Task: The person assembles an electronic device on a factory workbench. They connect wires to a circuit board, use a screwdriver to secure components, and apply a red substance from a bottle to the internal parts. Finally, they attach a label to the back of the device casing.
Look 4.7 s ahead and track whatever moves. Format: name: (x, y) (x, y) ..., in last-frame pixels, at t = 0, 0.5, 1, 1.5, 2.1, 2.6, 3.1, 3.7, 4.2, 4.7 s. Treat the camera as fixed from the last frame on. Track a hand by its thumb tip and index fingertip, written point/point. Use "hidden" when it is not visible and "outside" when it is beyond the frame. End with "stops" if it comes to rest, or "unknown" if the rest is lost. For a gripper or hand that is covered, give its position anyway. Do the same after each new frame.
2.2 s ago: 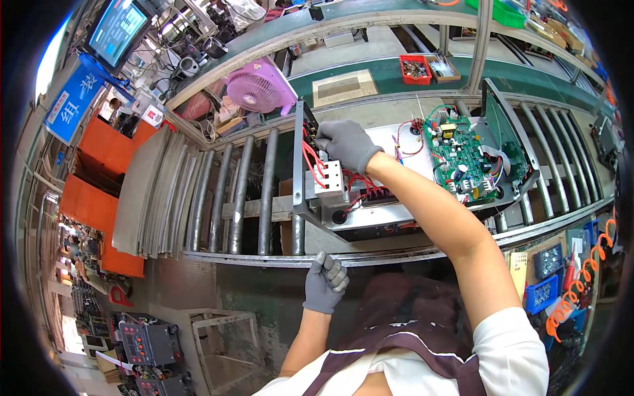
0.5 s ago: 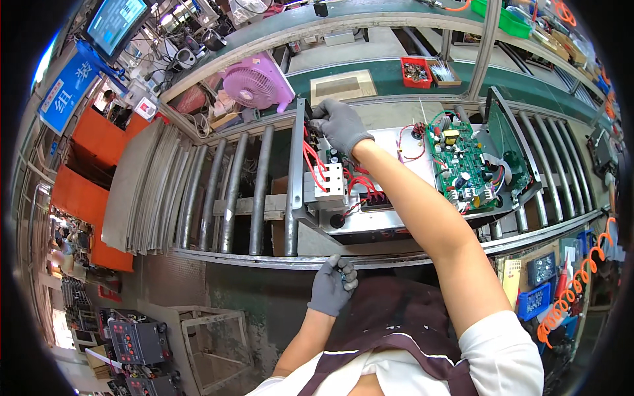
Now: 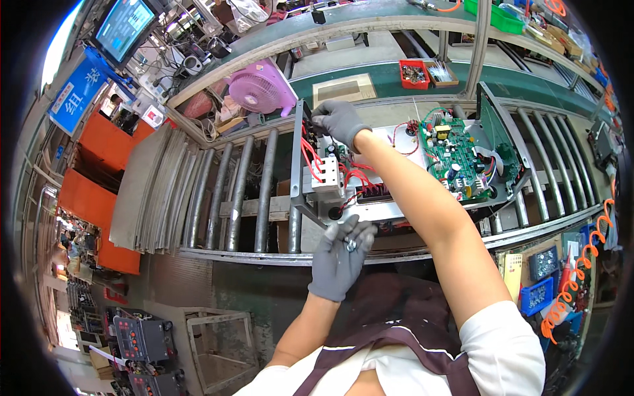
handful of small metal nuts: (350, 246) (353, 217) (353, 219) (343, 228) (350, 226) (352, 225) (353, 225) stops
left hand: (331, 225)/(355, 218) (320, 199)/(365, 182) (328, 200)/(349, 189) (331, 210)/(341, 215) (340, 208)/(348, 214) unknown
right hand: (313, 121)/(314, 118) (369, 215)/(362, 205) (350, 194)/(347, 189) (315, 142)/(317, 138) (313, 146)/(313, 140) (316, 145)/(313, 139) (314, 145)/(314, 139) (312, 143)/(311, 139) (312, 143)/(311, 135) (311, 141)/(315, 139)

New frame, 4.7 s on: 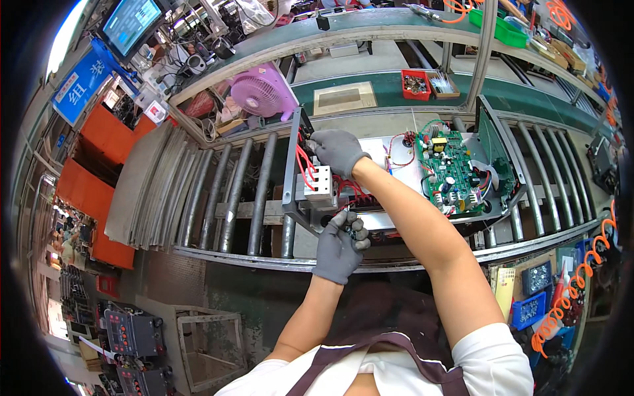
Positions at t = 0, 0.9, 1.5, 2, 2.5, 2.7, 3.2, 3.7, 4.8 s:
handful of small metal nuts: (350, 231) (348, 228) (346, 227) (347, 226) (347, 226) (351, 223) (353, 226) (342, 244) hidden
left hand: (341, 212)/(349, 219) (322, 199)/(355, 186) (335, 205)/(351, 204) (335, 206)/(350, 205) (335, 207)/(348, 204) (334, 205)/(354, 199) (321, 208)/(341, 187) (336, 222)/(346, 226) (336, 224)/(344, 230)
right hand: (310, 146)/(314, 144) (352, 210)/(358, 199) (314, 138)/(317, 133) (313, 140)/(319, 135) (314, 138)/(319, 135) (325, 110)/(333, 104) (359, 219)/(355, 213) (316, 127)/(319, 124) (310, 132)/(318, 132)

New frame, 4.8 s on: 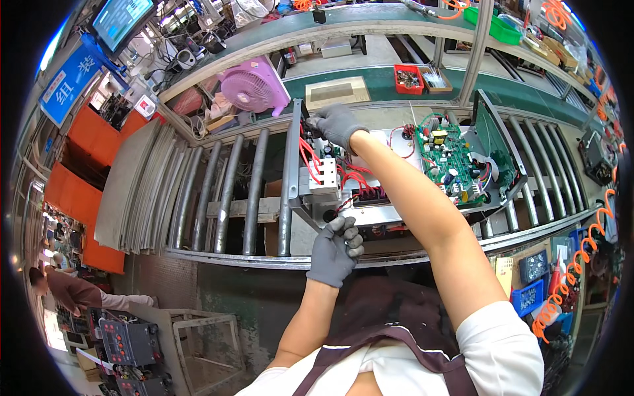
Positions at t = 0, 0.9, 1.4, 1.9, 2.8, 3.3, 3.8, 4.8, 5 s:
left hand: (339, 218)/(347, 225) (340, 218)/(348, 223) (340, 218)/(348, 223) (339, 218)/(347, 224) (345, 217)/(354, 221) (345, 219)/(354, 222) (344, 218)/(354, 222) (414, 248)/(425, 242) (477, 287)/(483, 281)
right hand: (308, 125)/(315, 125) (310, 124)/(313, 124) (309, 125)/(314, 125) (309, 126)/(312, 122) (309, 128)/(312, 125) (308, 122)/(311, 123) (308, 124)/(312, 122) (448, 237)/(430, 233) (468, 262)/(463, 258)

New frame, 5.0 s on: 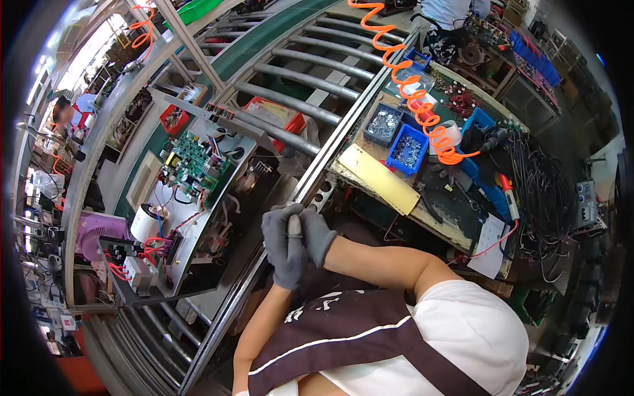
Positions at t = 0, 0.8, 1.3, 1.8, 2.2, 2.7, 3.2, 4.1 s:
open metal device chassis with circuit board: (188, 206) (188, 206) (188, 206) (188, 206) (188, 206) (188, 206) (193, 199) (204, 205)
silver pneumatic screwdriver: (138, 62) (138, 62) (138, 62) (138, 62) (143, 64) (136, 113) (137, 183) (139, 202)
left hand: (295, 220)/(297, 210) (109, 283)/(89, 279) (133, 266)/(108, 263) (135, 259)/(108, 262) (135, 261)/(107, 262) (137, 254)/(113, 262) (134, 247)/(118, 257) (133, 247)/(123, 256)
right hand: (292, 202)/(279, 206) (413, 127)/(411, 129) (259, 55)/(259, 54) (136, 75)/(129, 64) (151, 65)/(156, 57) (156, 104)/(147, 112) (152, 164)/(144, 165) (156, 191)/(141, 187)

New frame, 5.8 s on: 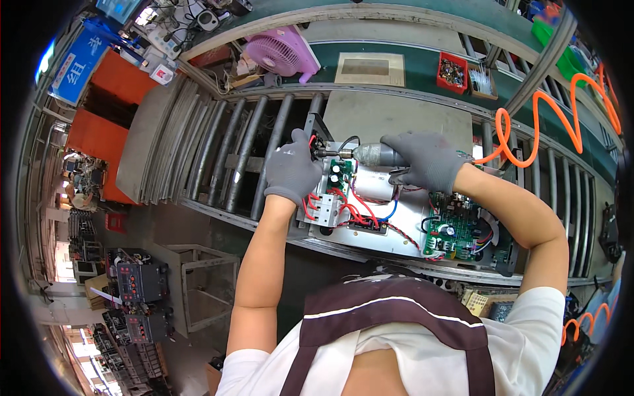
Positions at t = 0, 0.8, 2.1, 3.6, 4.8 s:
open metal device chassis with circuit board: (404, 206) (403, 209) (405, 192) (406, 185) (402, 155)
silver pneumatic screwdriver: (376, 154) (376, 164) (482, 13) hidden hidden
left hand: (320, 163)/(300, 145) (318, 191)/(293, 167) (331, 197)/(308, 172) (341, 127)/(337, 125) (332, 125)/(316, 108)
right hand: (398, 178)/(394, 150) (401, 189)/(389, 152) (486, 23)/(487, 17) (515, 235)/(526, 202) (441, 365)/(461, 361)

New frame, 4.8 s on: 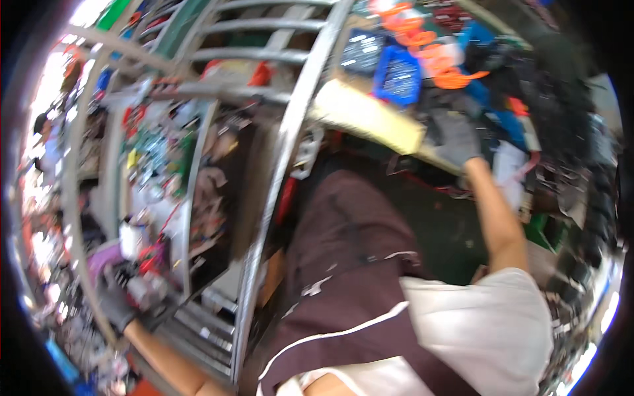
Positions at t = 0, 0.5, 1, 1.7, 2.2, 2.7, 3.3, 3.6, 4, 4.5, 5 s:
open metal device chassis with circuit board: (178, 188) (170, 200) stops
black-handled cutting pliers: hidden (440, 129) (292, 154) (251, 118) (243, 118) (238, 123) (237, 121) (258, 135) (256, 162) (176, 185) (170, 190)
white cable tie offcut: hidden hidden hidden hidden hidden hidden hidden (238, 149) (220, 218) (159, 196) hidden
left hand: (107, 270)/(103, 276) (237, 152)/(248, 146) (226, 123)/(230, 122) (225, 121)/(227, 122) (219, 132)/(223, 128) (220, 136)/(224, 135) (223, 136)/(229, 133) (249, 157)/(255, 154) (229, 213)/(255, 211) (162, 211)/(158, 193) (176, 196)/(178, 193)
right hand: (441, 144)/(438, 113) (444, 136)/(434, 126) (294, 166)/(281, 147) (256, 144)/(253, 114) (249, 147)/(252, 118) (250, 148)/(250, 120) (251, 136)/(252, 119) (277, 156)/(265, 125) (276, 183)/(248, 147) (191, 166)/(149, 171) (175, 169)/(163, 165)

